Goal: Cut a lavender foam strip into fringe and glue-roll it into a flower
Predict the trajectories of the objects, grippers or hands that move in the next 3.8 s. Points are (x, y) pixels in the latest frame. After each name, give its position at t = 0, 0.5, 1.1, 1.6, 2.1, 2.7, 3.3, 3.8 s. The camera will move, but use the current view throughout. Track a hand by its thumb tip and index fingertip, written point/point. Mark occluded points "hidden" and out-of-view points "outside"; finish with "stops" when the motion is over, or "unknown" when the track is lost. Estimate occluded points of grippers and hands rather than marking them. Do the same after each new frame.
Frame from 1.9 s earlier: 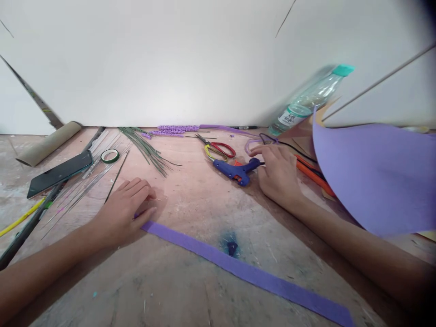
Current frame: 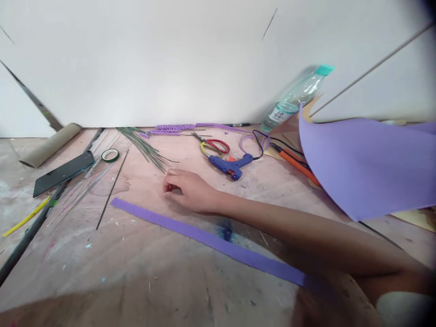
long lavender foam strip: (208, 239) (225, 248) (166, 215) (198, 223) (202, 214) (190, 210) (213, 229) (195, 224)
right hand: (167, 193)/(167, 195) (202, 114)/(199, 109) (183, 241)/(164, 223) (232, 282)/(196, 231) (234, 261)/(203, 226) unknown

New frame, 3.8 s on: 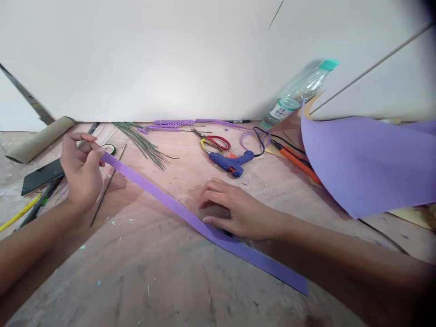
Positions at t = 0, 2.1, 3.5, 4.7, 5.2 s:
long lavender foam strip: (196, 223) (204, 225) (227, 223) (230, 226) (285, 250)
left hand: (103, 152)/(96, 144) (132, 169)/(135, 163) (164, 217)/(156, 216) (183, 251)/(199, 219) (273, 325)/(274, 248)
right hand: (204, 218)/(203, 212) (208, 228)/(186, 218) (267, 229)/(260, 228) (261, 215)/(269, 223) (307, 130)/(321, 158)

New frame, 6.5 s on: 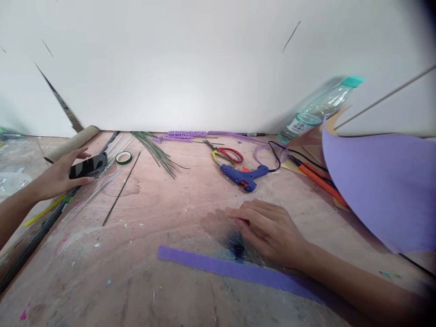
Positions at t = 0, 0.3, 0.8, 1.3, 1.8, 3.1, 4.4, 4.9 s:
blue hot glue gun: (243, 177) (243, 177) (243, 177) (243, 177) (243, 177) (239, 214) (206, 231) (213, 238)
long lavender foam strip: (249, 272) (249, 272) (249, 272) (249, 272) (249, 272) (263, 285) (205, 247) (201, 252)
smartphone in teal case: (87, 167) (84, 169) (85, 168) (86, 167) (86, 166) (78, 170) stops
left hand: (94, 170)/(89, 149) (87, 171)/(84, 158) (90, 173)/(88, 159) (90, 173)/(88, 160) (93, 169)/(85, 153) outside/(189, 285) (151, 268)/(158, 266) (148, 279)/(162, 273)
right hand: (239, 217)/(228, 216) (239, 216)/(229, 217) (237, 215)/(227, 217) (238, 215)/(227, 217) (239, 215)/(229, 216) (238, 217)/(236, 211) (204, 233)/(200, 224) (207, 242)/(208, 233)

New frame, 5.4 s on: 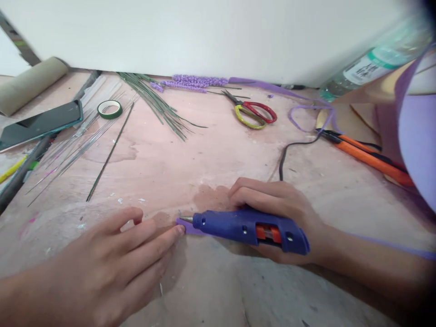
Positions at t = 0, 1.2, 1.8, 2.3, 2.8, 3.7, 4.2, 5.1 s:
long lavender foam strip: (194, 230) (190, 230) (191, 230) (192, 230) (192, 230) hidden hidden (211, 234)
left hand: (157, 273)/(171, 258) (150, 267)/(168, 256) (152, 262)/(169, 255) (153, 266)/(169, 257) (167, 259)/(173, 248) unknown
right hand: (239, 239)/(236, 219) (231, 240)/(233, 219) (239, 244)/(235, 220) (240, 243)/(239, 221) (245, 241)/(245, 222) (247, 234)/(249, 226) (242, 232)/(247, 225) (239, 227)/(245, 221)

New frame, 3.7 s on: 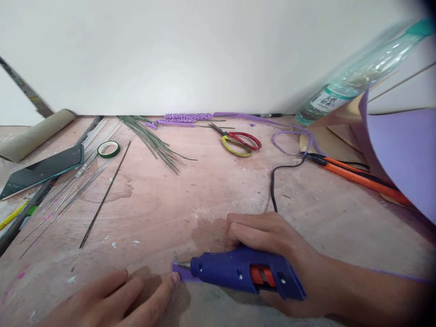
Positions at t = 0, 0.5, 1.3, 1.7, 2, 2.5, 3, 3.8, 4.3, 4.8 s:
blue hot glue gun: (243, 272) (245, 270) (246, 269) (244, 265) (244, 268) (244, 270) (241, 270) (236, 238) (228, 213) (228, 213)
long lavender foam strip: hidden hidden (208, 279) (216, 279) (218, 280) (209, 282) (211, 283) (270, 280) (336, 305) (341, 302)
right hand: (243, 279)/(245, 269) (238, 278)/(244, 267) (235, 271)/(240, 263) (235, 270)/(239, 262) (236, 270)/(240, 264) (236, 272)/(242, 264) (240, 269)/(250, 267) (233, 238)/(226, 227) (194, 287)/(198, 268) (193, 276)/(193, 274)

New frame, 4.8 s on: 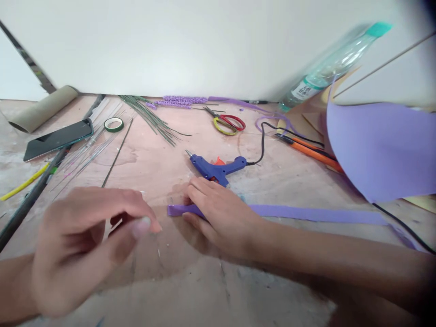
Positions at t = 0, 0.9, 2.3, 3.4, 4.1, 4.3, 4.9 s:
long lavender foam strip: (276, 212) (265, 207) (259, 202) (251, 200) (247, 199) (247, 200) (251, 202)
left hand: (143, 212)/(154, 225) (164, 212)/(161, 232) (169, 219)/(166, 221) (171, 227)/(171, 227) (170, 219)/(171, 227) (169, 225)/(172, 227) (162, 236)/(174, 230)
right hand: (187, 212)/(187, 211) (180, 212)/(181, 213) (181, 210)/(183, 220) (175, 217)/(180, 223) (177, 221)/(182, 217) (178, 222)/(174, 213) (177, 228)/(179, 232)

